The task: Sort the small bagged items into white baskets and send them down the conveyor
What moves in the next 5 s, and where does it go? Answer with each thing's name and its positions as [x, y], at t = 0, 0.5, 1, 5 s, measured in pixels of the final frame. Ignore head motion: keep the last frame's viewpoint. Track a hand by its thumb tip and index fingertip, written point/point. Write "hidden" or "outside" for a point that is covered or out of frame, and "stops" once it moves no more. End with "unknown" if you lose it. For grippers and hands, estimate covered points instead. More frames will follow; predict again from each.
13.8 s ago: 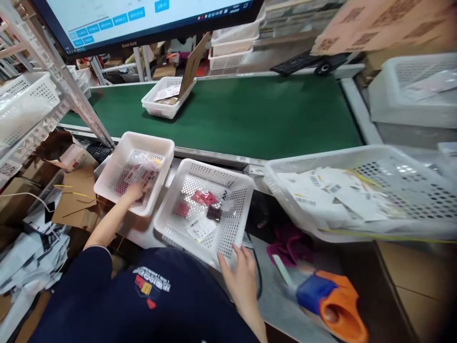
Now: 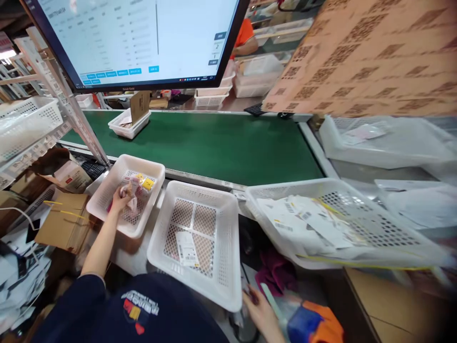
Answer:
bagged tan item: [129, 193] [168, 205] [159, 211] [204, 215]
clear bag with white label: hidden [176, 229] [209, 232] hidden
pink and white card packet: hidden [136, 180] [136, 180] [187, 202]
left hand: [134, 197]/[131, 192] [174, 218]/[171, 207] [165, 220]/[160, 212] [164, 217]/[168, 207]

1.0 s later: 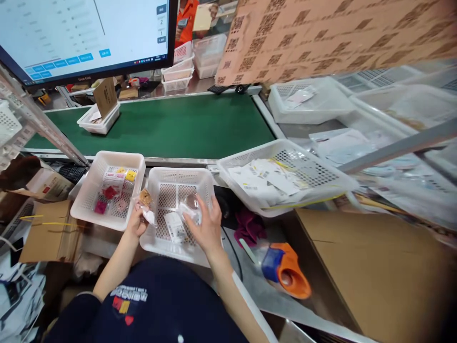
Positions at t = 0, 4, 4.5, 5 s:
bagged tan item: [145, 201] [186, 195] stops
pink and white card packet: [114, 176] [169, 186] [180, 219] [180, 219]
flat brown cardboard box: [50, 232] [50, 232] [51, 239] [28, 216]
left hand: [150, 207]/[145, 202] [149, 205]/[151, 195] [60, 257]/[52, 254] outside

